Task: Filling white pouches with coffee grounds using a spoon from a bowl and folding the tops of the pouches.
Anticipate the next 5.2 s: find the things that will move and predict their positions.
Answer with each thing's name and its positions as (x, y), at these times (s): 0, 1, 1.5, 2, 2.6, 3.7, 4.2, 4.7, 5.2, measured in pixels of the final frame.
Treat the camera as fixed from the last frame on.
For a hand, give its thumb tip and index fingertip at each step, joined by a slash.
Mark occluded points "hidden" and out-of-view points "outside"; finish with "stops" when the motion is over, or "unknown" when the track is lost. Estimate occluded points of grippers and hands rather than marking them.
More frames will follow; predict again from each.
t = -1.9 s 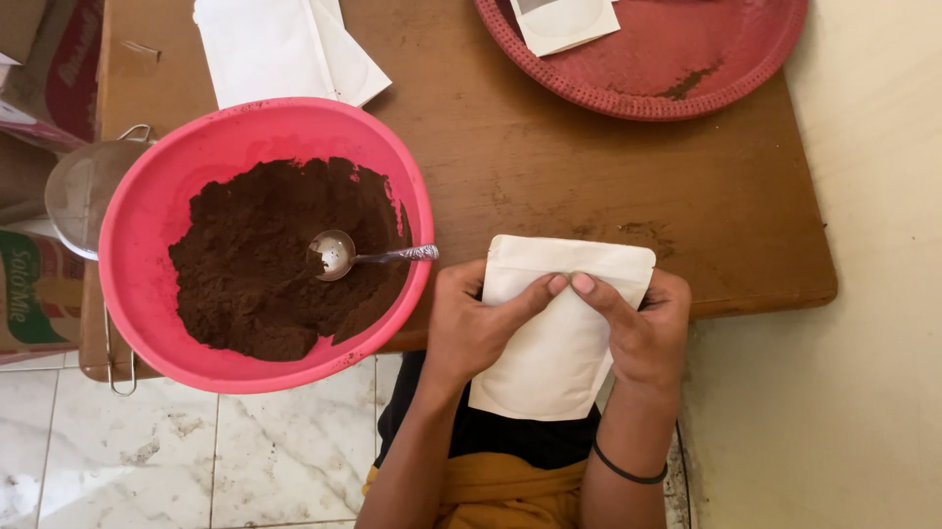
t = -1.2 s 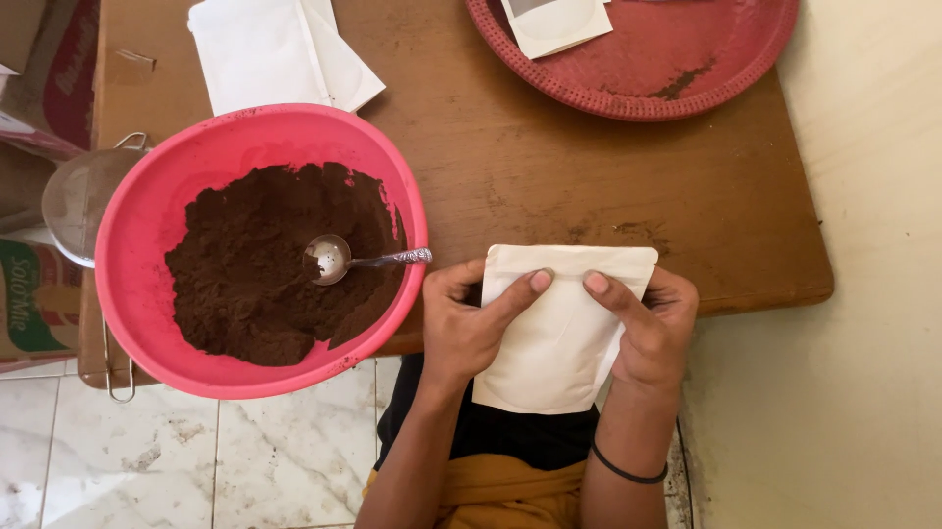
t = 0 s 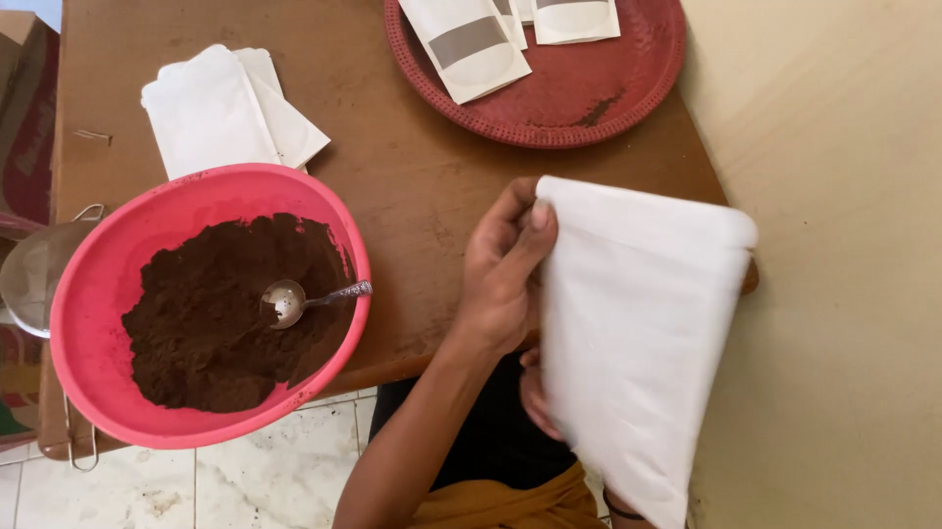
white window pouch: (636, 338) outside (524, 2) (515, 21) stops
white window pouch: (209, 115) (209, 115) (209, 115) (209, 115) (209, 115) (216, 117) (173, 122) (65, 125) (45, 301)
pink bowl of coffee grounds: (210, 306) (210, 306) (210, 306) (210, 306) (217, 313) (428, 254) stops
left hand: (543, 209)/(553, 196) (546, 13)/(521, 3) (551, 28)/(512, 15) (600, 212)/(544, 86) (19, 419)/outside (286, 137)/(134, 103) (204, 142)/(82, 118) (66, 167)/outside (148, 369)/outside
right hand: (601, 322)/(540, 332) (580, 51)/(589, 26) (569, 52)/(587, 33) (466, 83)/(470, 71) (328, 249)/(329, 210) (299, 121)/(317, 134) (257, 177)/(231, 152) (202, 110)/(179, 110) (91, 346)/(102, 325)

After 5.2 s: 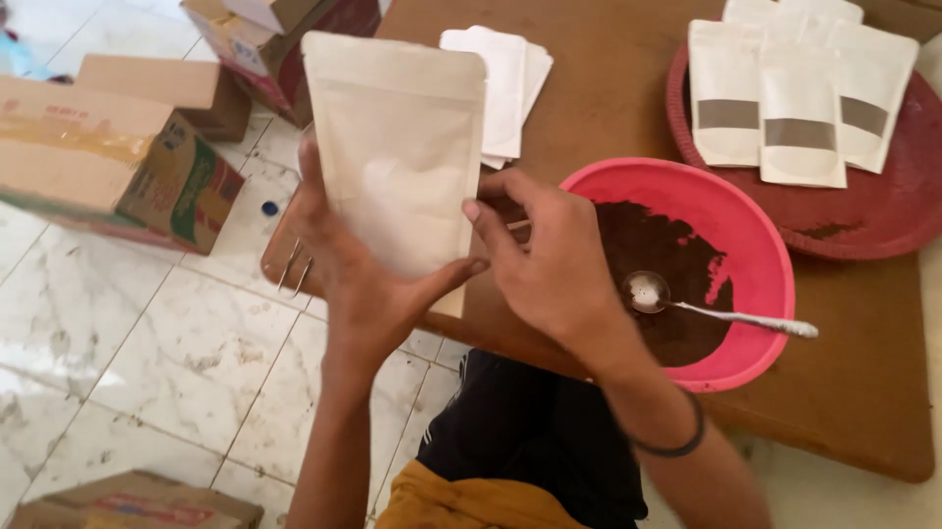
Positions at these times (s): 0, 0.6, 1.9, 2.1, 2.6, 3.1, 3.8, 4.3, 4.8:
white window pouch: (397, 162) (302, 221) (540, 259) (545, 266) (537, 280) (549, 275) (527, 281) (524, 275) (542, 260)
metal spoon: (699, 310) (699, 310) (699, 310) (699, 310) (699, 310) (699, 310) (705, 302) (714, 227) (683, 235)
left hand: (469, 248)/(296, 152) (242, 267)/(267, 280) (593, 307)/(528, 184) (597, 305)/(555, 200) (564, 277)/(568, 246) (590, 284)/(572, 195) (568, 330)/(579, 219) (567, 324)/(564, 207) (585, 315)/(584, 192)
right hand: (465, 211)/(465, 200) (343, 284)/(356, 149) (603, 269)/(617, 234) (625, 263)/(661, 249) (578, 292)/(563, 259) (603, 300)/(607, 279) (732, 321)/(738, 301) (739, 258)/(742, 247) (695, 242)/(698, 224)

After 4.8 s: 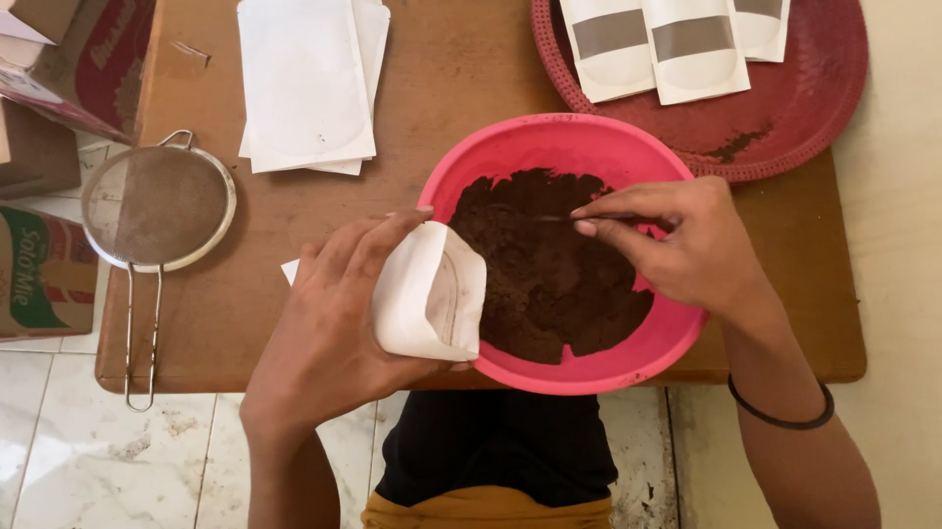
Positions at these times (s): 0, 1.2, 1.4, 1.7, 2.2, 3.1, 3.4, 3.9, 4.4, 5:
white window pouch: (417, 291) (425, 245) (441, 228) (464, 215) (472, 210) (533, 195) (408, 216) (392, 233) (419, 277) (426, 278)
metal spoon: (571, 219) (643, 208) (690, 198) (719, 199) (714, 199) (752, 221) (638, 331) (612, 207) (603, 219) (594, 269)
left hand: (468, 368)/(423, 220) (459, 299)/(456, 174) (473, 278)/(495, 157) (492, 265)/(529, 144) (507, 262)/(547, 142) (595, 277)/(550, 69) (488, 309)/(427, 107) (452, 299)/(391, 132) (463, 351)/(434, 196) (475, 343)/(441, 198)
right hand: (582, 232)/(581, 209) (683, 187)/(677, 177) (735, 172)/(727, 163) (759, 172)/(749, 165) (731, 167)/(723, 164) (737, 222)/(762, 206) (639, 310)/(620, 303) (747, 259)/(759, 235) (628, 237)/(626, 224) (607, 261)/(600, 254)

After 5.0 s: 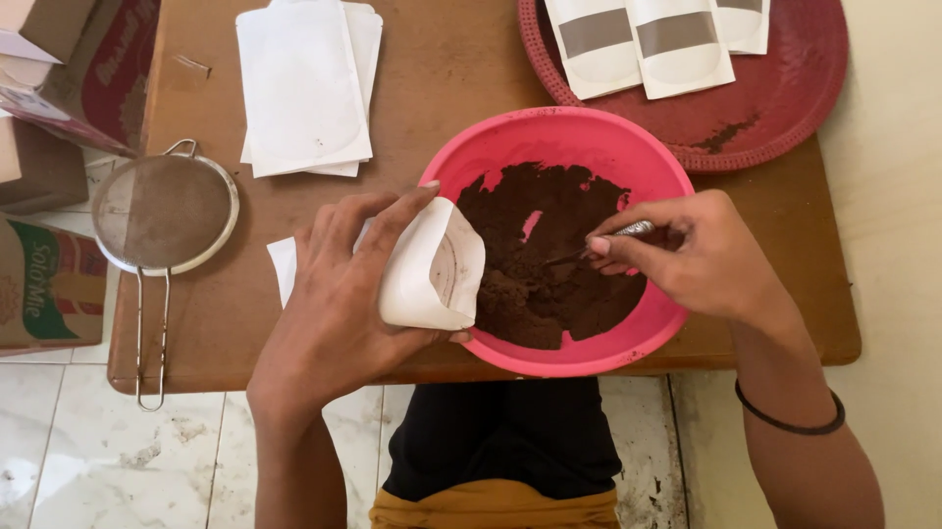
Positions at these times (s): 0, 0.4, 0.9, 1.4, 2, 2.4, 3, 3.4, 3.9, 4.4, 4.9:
white window pouch: (421, 267) (421, 264) (439, 235) (467, 221) (470, 219) (472, 208) (742, 108) (690, 138) (629, 143) (310, 170) (78, 346)
metal spoon: (581, 254) (593, 243) (648, 205) (667, 191) (650, 188) (665, 178) (806, 137) (790, 185) (776, 133) (668, 241) (624, 246)
left hand: (470, 328)/(433, 190) (464, 319)/(428, 179) (473, 278)/(490, 155) (474, 262)/(532, 140) (500, 265)/(538, 138) (518, 258)/(573, 127) (759, 190)/outside (717, 208)/(704, 19) (674, 198)/(602, 6) (275, 172)/(236, 39) (36, 316)/(130, 105)
right hand: (596, 248)/(589, 242) (609, 228)/(605, 222) (697, 178)/(693, 166) (728, 153)/(722, 150) (695, 146)/(693, 152) (706, 136)/(707, 138) (876, 180)/(890, 170) (887, 232)/(883, 228) outside (702, 231)/(716, 225) (615, 231)/(636, 189)

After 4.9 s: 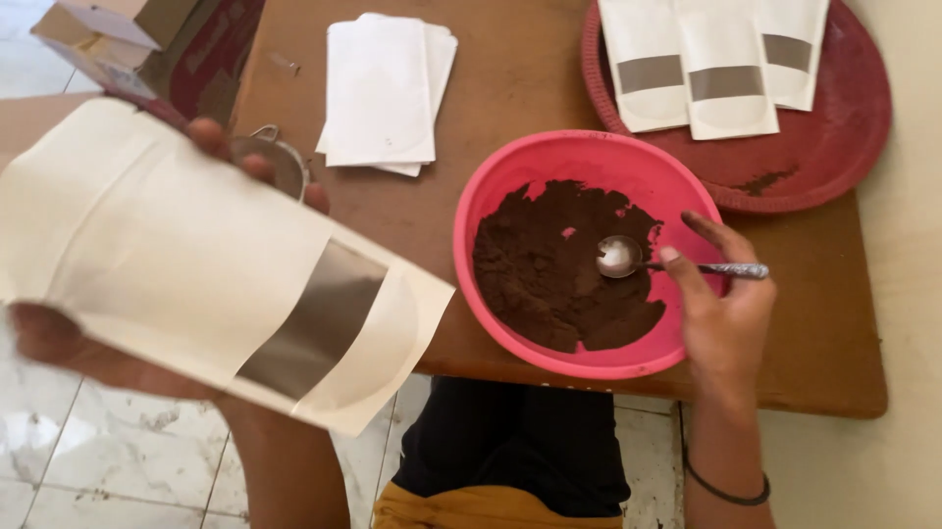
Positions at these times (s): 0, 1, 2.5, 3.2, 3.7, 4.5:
white window pouch: (221, 267) (357, 373) (648, 281) (675, 294) stops
pink bowl of coffee grounds: (587, 254) (426, 259) stops
metal spoon: (665, 264) hidden (482, 308) stops
left hand: (215, 231)/(283, 81) (338, 422)/(468, 198) (663, 348)/(646, 337) (659, 342)/(640, 353) (652, 345)/(639, 354) (634, 312)/(635, 328)
right hand: (661, 248)/(684, 213) (550, 415)/(611, 265) (633, 383)/(642, 358) (654, 349)/(662, 332) (688, 333)/(677, 331) (643, 346)/(660, 326)

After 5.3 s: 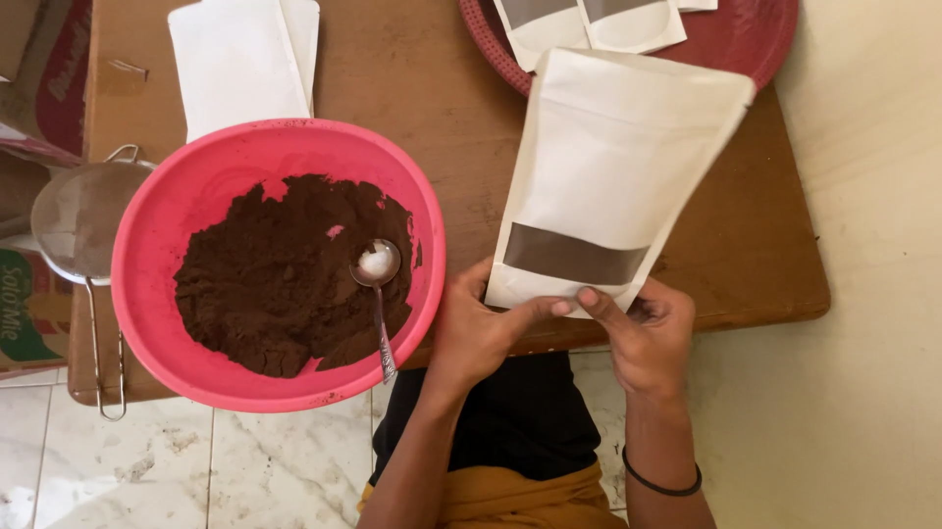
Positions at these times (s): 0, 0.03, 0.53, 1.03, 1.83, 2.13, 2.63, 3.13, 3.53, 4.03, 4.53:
white window pouch: (606, 184) (610, 184) (580, 218) (564, 229) (576, 256) (565, 276) (574, 293) (564, 310) (558, 339) stops
left hand: (577, 304)/(553, 279) (570, 299)/(551, 280) (571, 316)/(556, 292) (572, 297)/(553, 290) (542, 273)/(535, 300) (578, 293)/(557, 302) (566, 297)/(543, 311) (561, 288)/(544, 305) (573, 290)/(546, 301) (566, 285)/(551, 300) (561, 287)/(549, 305)

